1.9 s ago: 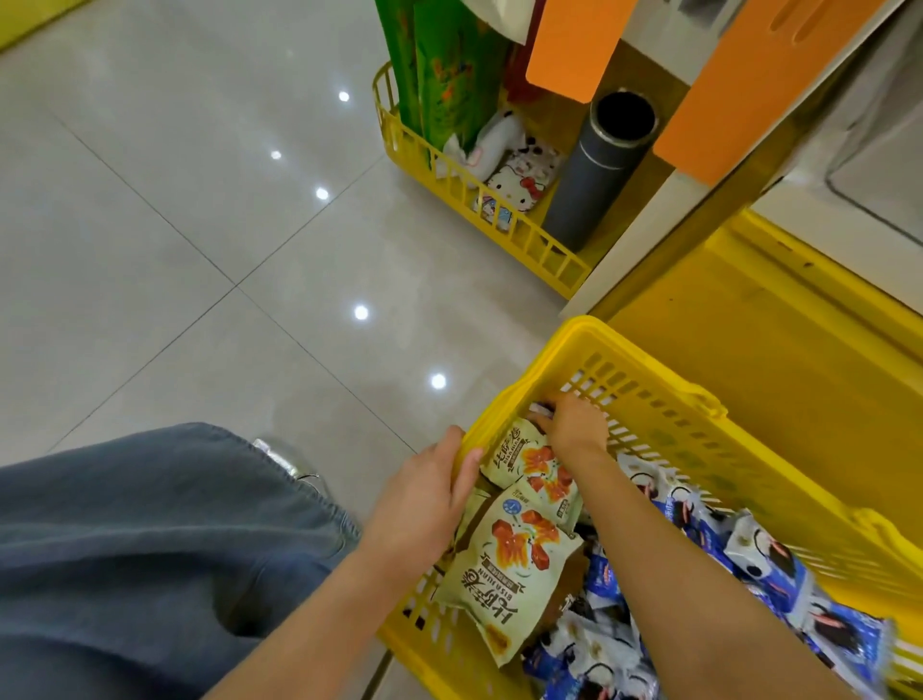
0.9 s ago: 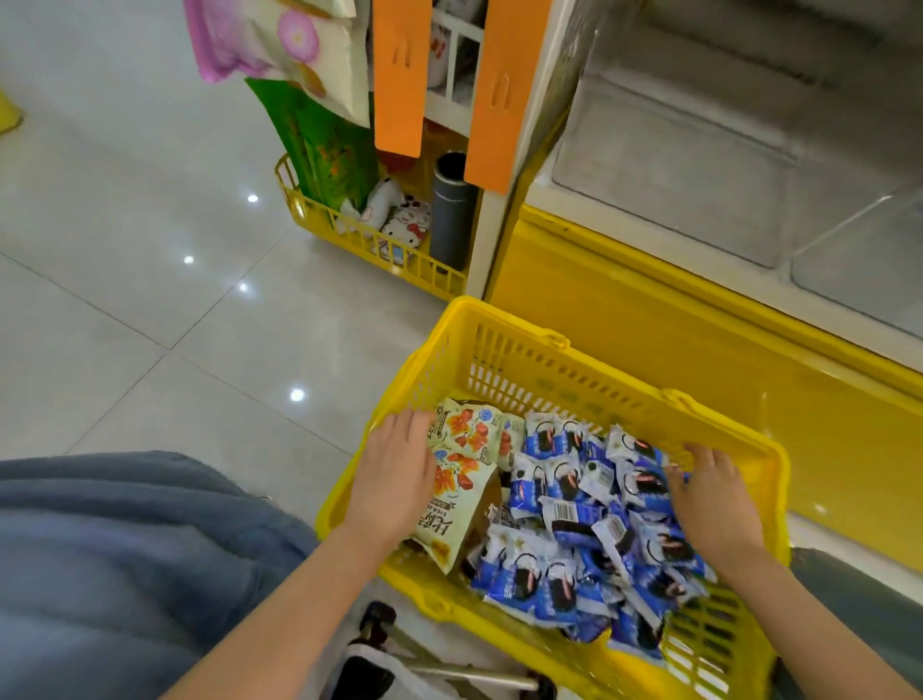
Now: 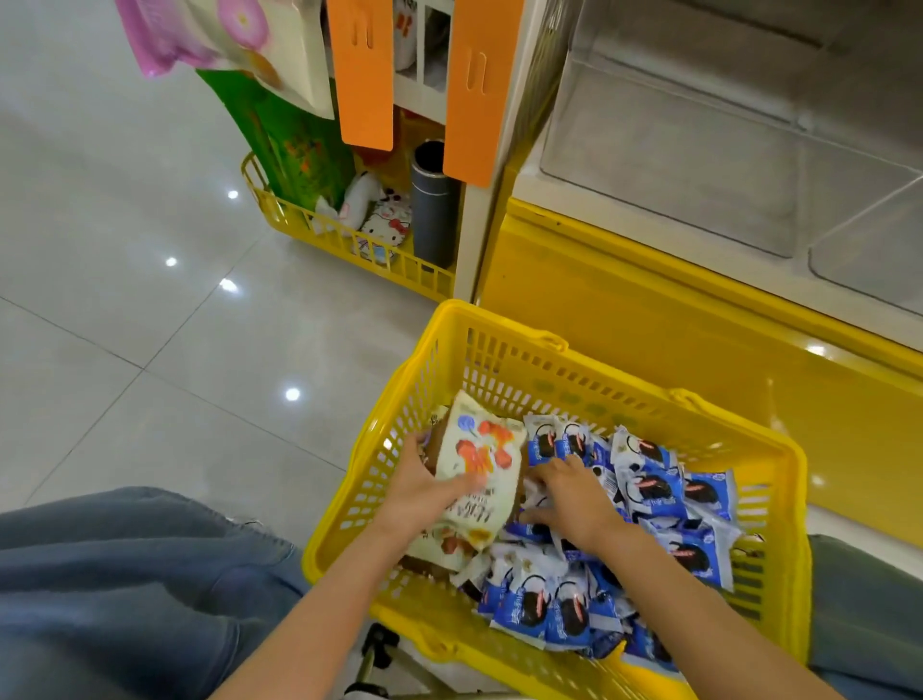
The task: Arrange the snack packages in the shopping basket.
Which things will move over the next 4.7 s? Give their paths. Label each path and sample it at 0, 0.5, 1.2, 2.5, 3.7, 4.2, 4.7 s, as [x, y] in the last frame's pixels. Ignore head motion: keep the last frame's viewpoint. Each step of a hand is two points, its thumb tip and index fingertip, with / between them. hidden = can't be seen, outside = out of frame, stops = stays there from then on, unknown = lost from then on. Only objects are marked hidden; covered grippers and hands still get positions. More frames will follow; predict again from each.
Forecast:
large cream pizza-roll snack bag: [477, 465] [462, 423] stops
large cream pizza-roll snack bag: [440, 546] [440, 546] [440, 546] [416, 519] [422, 514] stops
left hand: [486, 483]/[435, 435] [452, 438]/[425, 398] [511, 510]/[502, 503] [362, 461]/[366, 486] [477, 542]/[500, 505] [660, 499]/[634, 449] [541, 600]/[529, 560]
right hand: [515, 510]/[524, 470] [627, 431]/[651, 423] [557, 541]/[552, 527] [432, 511]/[443, 522] [694, 455]/[682, 478] [728, 489]/[736, 466] [598, 574]/[586, 518]

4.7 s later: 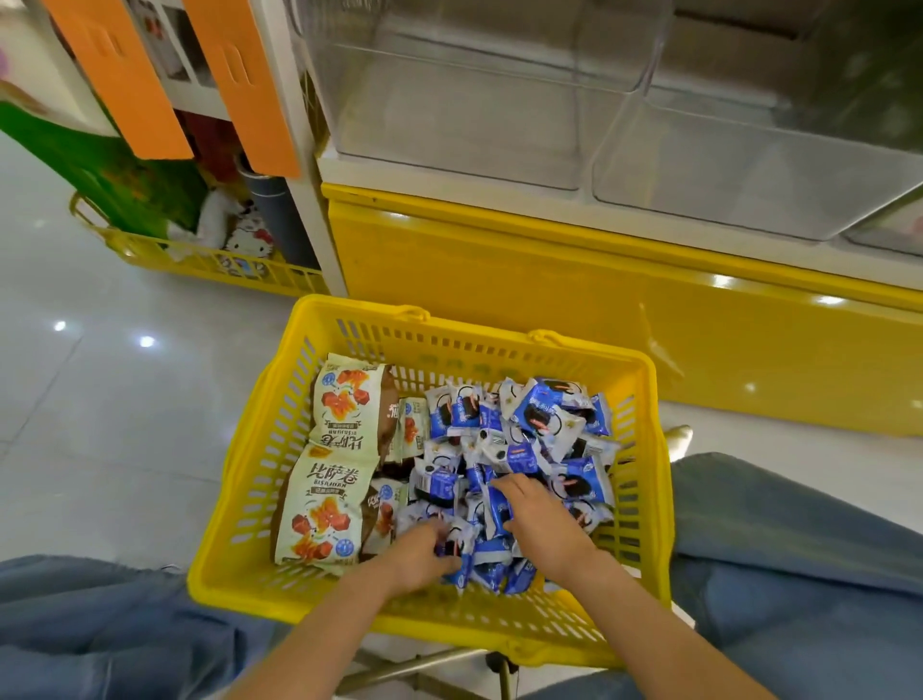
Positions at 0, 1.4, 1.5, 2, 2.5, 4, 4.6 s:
blue and white cookie packet: hidden [584, 399] [584, 399] [584, 399] [584, 399] [616, 383] [622, 400]
left hand: [461, 555]/[450, 523] [478, 404]/[482, 388] [441, 444]/[453, 421] [428, 504]/[442, 480] [414, 442]/[424, 443] [583, 362]/[559, 361] [424, 389]/[432, 364]
right hand: [505, 516]/[487, 469] [602, 372]/[593, 363] [536, 420]/[525, 411] [509, 524]/[503, 497] [461, 466]/[483, 462] [618, 376]/[635, 361] [523, 410]/[515, 387]

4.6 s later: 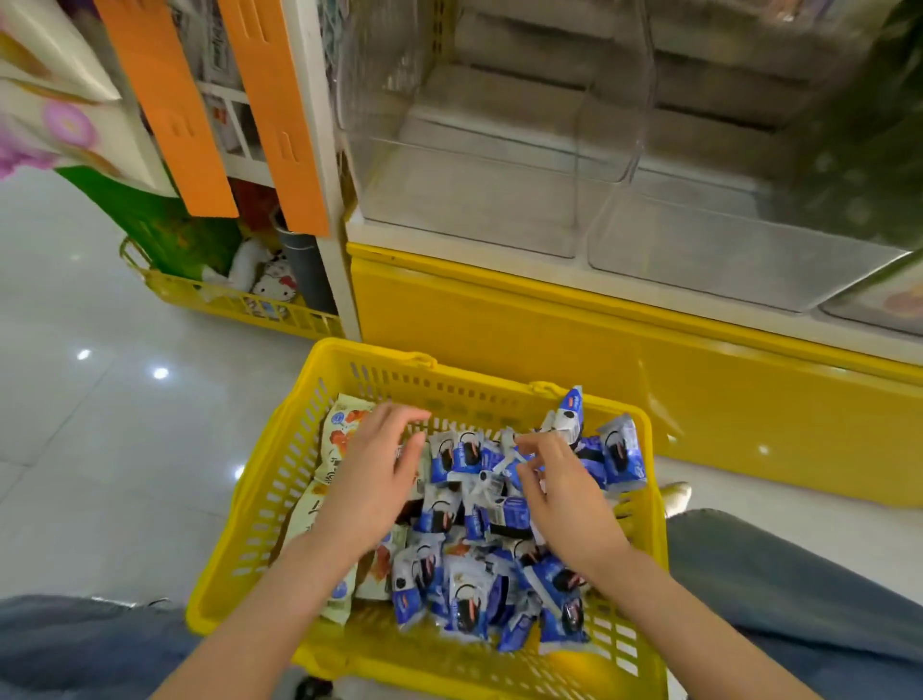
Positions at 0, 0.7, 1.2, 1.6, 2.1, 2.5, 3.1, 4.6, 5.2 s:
large cream pizza-roll snack bag: hidden hidden hidden hidden hidden hidden [385, 549] [420, 547] [430, 554]
blue and white cookie packet: hidden [438, 516] [429, 519] [349, 544] [310, 550] [323, 511] [296, 525] [278, 494] [322, 527]
blue and white cookie packet: hidden [399, 582] [399, 582] [399, 582] [401, 578] [381, 546] [321, 511] [302, 479] [307, 488]
left hand: [428, 432]/[436, 409] [242, 496]/[250, 527] [263, 497]/[260, 467] [353, 529]/[359, 505] [314, 532]/[320, 507] [322, 497]/[336, 482] [336, 514]/[325, 492] [307, 479]/[306, 464] [319, 488]/[313, 473]
right hand: [521, 458]/[514, 435] [424, 550]/[437, 555] [437, 504]/[442, 495] [408, 505]/[401, 498] [382, 573]/[399, 548] [382, 504]/[388, 520] [419, 525]/[436, 480] [431, 532]/[427, 521] [446, 529]/[459, 532]

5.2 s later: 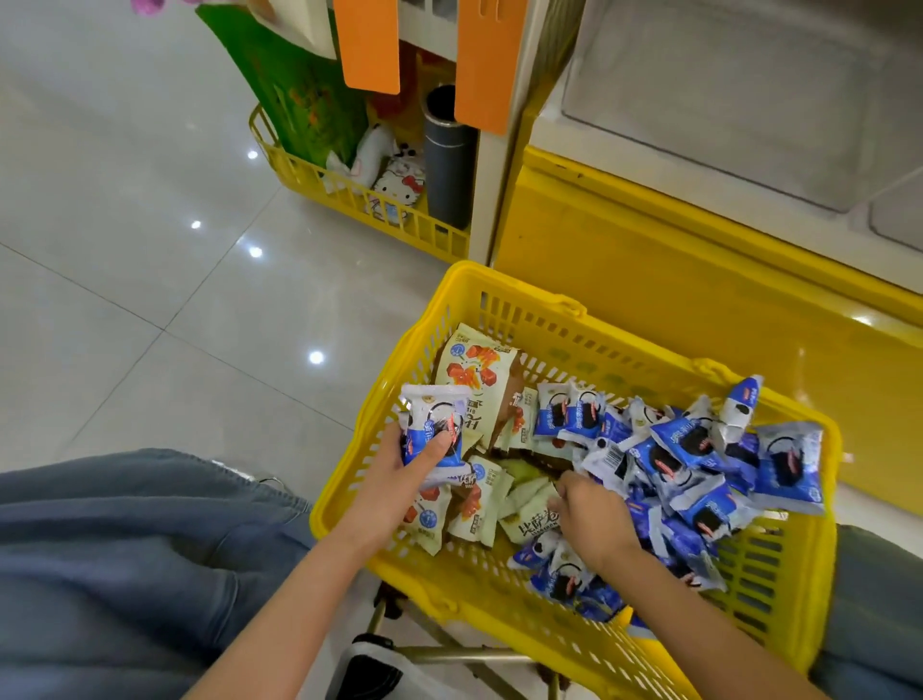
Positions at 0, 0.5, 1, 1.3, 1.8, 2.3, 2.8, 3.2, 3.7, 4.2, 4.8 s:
large cream pizza-roll snack bag: [534, 512] [567, 503] [416, 485] [413, 471] stops
blue and white cookie packet: [738, 407] [738, 407] [738, 407] [738, 407] [738, 407] [738, 407] [653, 396] [576, 494] [563, 563] hidden hidden
blue and white cookie packet: [787, 466] [787, 466] [787, 466] [787, 466] [787, 466] [787, 466] [787, 466] [787, 466] [787, 466] [760, 448] [743, 454]
blue and white cookie packet: [444, 471] [424, 483] [346, 452] [468, 547] [589, 554] hidden hidden hidden hidden hidden hidden
blue and white cookie packet: [434, 427] [418, 438] [307, 402] [469, 493] [661, 583] hidden hidden hidden hidden hidden hidden
left hand: [449, 431]/[437, 409] [434, 432]/[427, 418] [326, 400]/[325, 394] [495, 495]/[475, 464] [585, 560]/[576, 519] [731, 411]/[684, 377] [662, 404]/[660, 382] [582, 500]/[582, 471] [564, 575]/[567, 543] [649, 428]/[633, 375] [599, 402]/[590, 387]
right hand: [550, 489]/[565, 497] [604, 474]/[617, 502] [451, 445]/[450, 463] [483, 474]/[480, 454] [650, 594]/[680, 584] [747, 418]/[761, 414] [709, 446]/[719, 408] [700, 449]/[722, 439] [617, 564]/[622, 537] [741, 449]/[785, 419] [736, 455]/[753, 428]

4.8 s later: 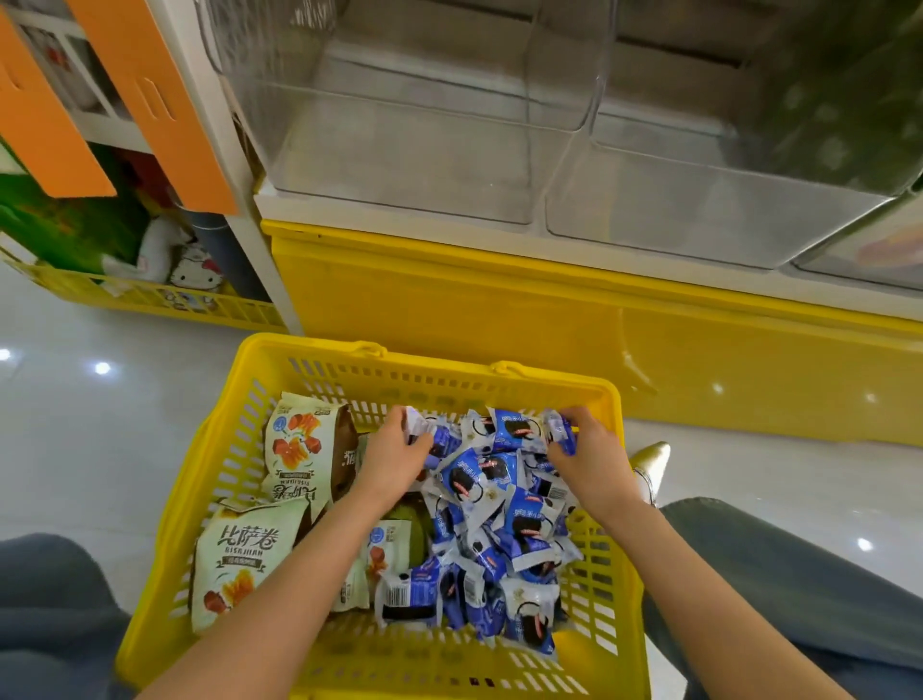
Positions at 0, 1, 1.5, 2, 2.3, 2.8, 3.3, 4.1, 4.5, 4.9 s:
blue and white cookie packet: [560, 432] [555, 451] [555, 451] [555, 451] [555, 451] hidden hidden hidden hidden hidden
left hand: [429, 427]/[420, 416] [474, 471]/[483, 443] [446, 515]/[440, 484] [451, 597]/[437, 574] [458, 607]/[465, 579] [477, 433]/[462, 417] [482, 443]/[477, 442] [430, 580]/[434, 576] [457, 566]/[453, 562] [455, 465]/[439, 439]
right hand: [548, 436]/[557, 407] [520, 509]/[526, 464] [515, 501]/[535, 473] [485, 630]/[492, 580] [499, 593]/[509, 579] [512, 427]/[519, 406] [510, 457]/[532, 424] [459, 600]/[452, 564] [529, 550]/[528, 539] [481, 487]/[488, 451]

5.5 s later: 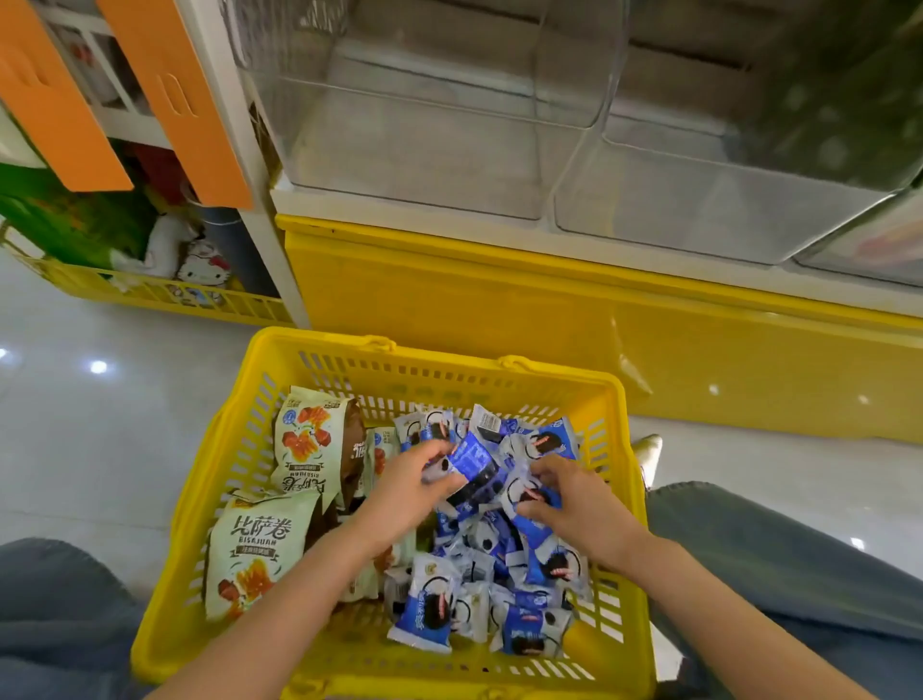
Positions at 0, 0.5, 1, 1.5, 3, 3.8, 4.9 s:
left hand: [465, 470]/[459, 435] [471, 588]/[481, 544] [439, 433]/[416, 411] [440, 417]/[427, 416] [468, 559]/[455, 502] [440, 507]/[442, 471] [432, 438]/[405, 430]
right hand: [512, 502]/[523, 461] [578, 571]/[573, 561] [526, 446]/[540, 415] [510, 423]/[521, 423] [499, 538]/[513, 481] [516, 497]/[522, 450] [458, 459]/[463, 414]

